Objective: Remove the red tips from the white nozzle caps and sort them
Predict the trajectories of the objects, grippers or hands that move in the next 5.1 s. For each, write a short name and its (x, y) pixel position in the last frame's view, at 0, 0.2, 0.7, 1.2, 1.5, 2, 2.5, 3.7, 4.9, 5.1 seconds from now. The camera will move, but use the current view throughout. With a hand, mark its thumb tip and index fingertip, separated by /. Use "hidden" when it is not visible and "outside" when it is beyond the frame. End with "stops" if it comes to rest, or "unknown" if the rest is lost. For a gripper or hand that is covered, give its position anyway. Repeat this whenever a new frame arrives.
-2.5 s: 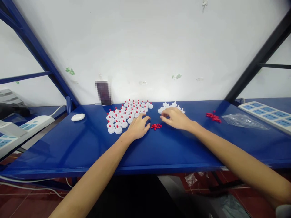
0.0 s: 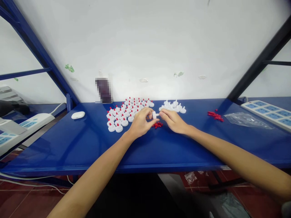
white nozzle cap: (154, 115) (155, 117) (157, 118) (152, 122) (153, 124) (150, 119) (149, 118) (145, 116) (150, 118) (151, 117)
left hand: (158, 120)/(152, 118) (157, 121)/(156, 115) (160, 120)/(158, 118) (155, 114)/(152, 125) (157, 117)/(155, 127) (159, 121)/(157, 127) (157, 119)/(155, 126) (146, 109)/(146, 119) (153, 122)/(151, 116) (153, 122)/(152, 115)
right hand: (159, 114)/(164, 120) (158, 113)/(164, 120) (159, 113)/(167, 121) (158, 122)/(156, 125) (158, 123)/(157, 125) (157, 123)/(159, 130) (154, 121)/(155, 128) (163, 118)/(168, 121) (164, 122)/(163, 123) (163, 116)/(163, 117)

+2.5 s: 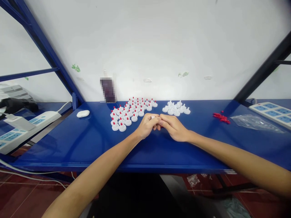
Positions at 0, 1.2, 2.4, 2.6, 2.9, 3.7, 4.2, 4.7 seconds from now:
white nozzle cap: (153, 118) (149, 116) (154, 118) (155, 118) (157, 119) (185, 113) hidden hidden
white nozzle cap: hidden hidden hidden hidden hidden hidden (146, 115) (149, 120)
left hand: (161, 119)/(159, 127) (150, 109)/(150, 119) (156, 122)/(154, 116) (156, 123)/(156, 116) (159, 124)/(159, 117) (151, 117)/(151, 114) (149, 115)/(152, 110) (151, 121)/(151, 110)
right hand: (158, 121)/(159, 129) (166, 119)/(172, 121) (168, 123)/(167, 124) (167, 116)/(166, 117) (163, 118)/(165, 121) (185, 109)/(188, 112) (180, 107)/(179, 107) (165, 115)/(166, 119)

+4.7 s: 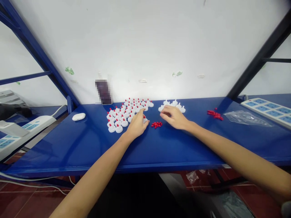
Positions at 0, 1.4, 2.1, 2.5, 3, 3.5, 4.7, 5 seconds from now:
white nozzle cap: (145, 121) (150, 126) (150, 126) (138, 110) (139, 112) (142, 116) (148, 119) (141, 112)
small red tip: hidden hidden (149, 122) (136, 107) (137, 110) (141, 114) (147, 115) (138, 109)
left hand: (147, 121)/(147, 111) (154, 118)/(150, 122) (153, 128)/(150, 125) (142, 109)/(143, 111) (144, 110)/(144, 114) (149, 116)/(141, 122) (152, 119)/(147, 118) (145, 111)/(143, 114)
right hand: (161, 115)/(162, 119) (156, 118)/(160, 124) (156, 122)/(157, 125) (153, 134)/(145, 128) (155, 123)/(148, 121) (155, 122)/(150, 123) (163, 119)/(157, 119) (162, 119)/(157, 119)

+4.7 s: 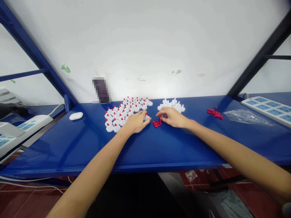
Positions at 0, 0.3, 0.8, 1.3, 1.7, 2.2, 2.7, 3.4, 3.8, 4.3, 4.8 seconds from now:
white nozzle cap: (147, 118) (140, 111) (145, 115) (137, 109) (141, 110) (147, 113) (146, 113) (147, 115) (146, 115) (151, 117) (153, 122)
small red tip: (146, 114) (137, 107) (143, 111) (135, 106) (139, 107) (144, 110) (145, 109) (151, 114) (151, 114) hidden hidden
left hand: (150, 118)/(146, 117) (143, 109)/(142, 112) (148, 114)/(144, 114) (141, 108)/(140, 111) (144, 109)/(142, 111) (150, 112)/(148, 116) (150, 113)/(148, 115) (150, 118)/(149, 112) (150, 118)/(149, 112) (155, 119)/(153, 114) (157, 121)/(154, 120)
right hand: (162, 118)/(156, 118) (161, 118)/(156, 118) (163, 119)/(155, 118) (163, 117)/(156, 117) (162, 116)/(155, 116) (160, 117)/(151, 116) (157, 122)/(149, 124) (156, 119)/(153, 124) (158, 115)/(156, 121) (154, 113)/(161, 120) (151, 115)/(159, 124)

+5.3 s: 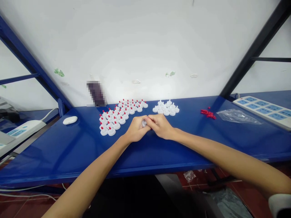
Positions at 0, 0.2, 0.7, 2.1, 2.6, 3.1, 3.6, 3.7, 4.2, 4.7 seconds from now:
white nozzle cap: (144, 123) (143, 123) (132, 118) (147, 119) (147, 117) (155, 112) hidden hidden hidden hidden
white nozzle cap: (145, 105) (145, 105) (145, 105) (145, 105) (145, 105) (145, 105) (145, 105) (145, 105) (145, 105) (142, 111)
left hand: (150, 126)/(149, 127) (148, 131)/(145, 131) (135, 117)/(135, 120) (142, 127)/(143, 125) (142, 120)/(135, 125) (143, 119)/(134, 124) (145, 123)/(138, 124) (144, 123)/(138, 124) (143, 120)/(134, 123) (141, 117)/(137, 119)
right hand: (145, 119)/(153, 126) (144, 121)/(153, 129) (156, 113)/(158, 118) (161, 124)/(156, 124) (151, 123)/(146, 120) (157, 117)/(155, 115) (150, 105)/(147, 101) (148, 104)/(146, 100) (147, 103)/(145, 102) (145, 107)/(146, 110)

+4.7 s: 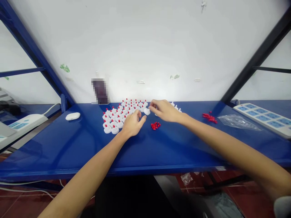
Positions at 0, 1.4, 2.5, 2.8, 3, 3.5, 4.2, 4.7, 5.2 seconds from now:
white nozzle cap: (147, 111) (151, 119) (146, 118) (144, 118) (145, 118) (144, 119) (142, 119) (143, 119) (146, 118)
left hand: (145, 117)/(140, 119) (156, 121)/(149, 122) (151, 118)/(144, 125) (152, 119)/(148, 127) (153, 118)/(146, 128) (138, 109)/(134, 118) (146, 122)/(147, 119) (145, 120)/(148, 120) (147, 123)/(150, 121)
right hand: (150, 107)/(150, 110) (153, 112)/(158, 121) (149, 121)/(149, 124) (149, 121)/(152, 127) (149, 121)/(153, 128) (154, 117)/(159, 126) (166, 121)/(162, 121) (164, 123)/(159, 125) (163, 121)/(157, 120)

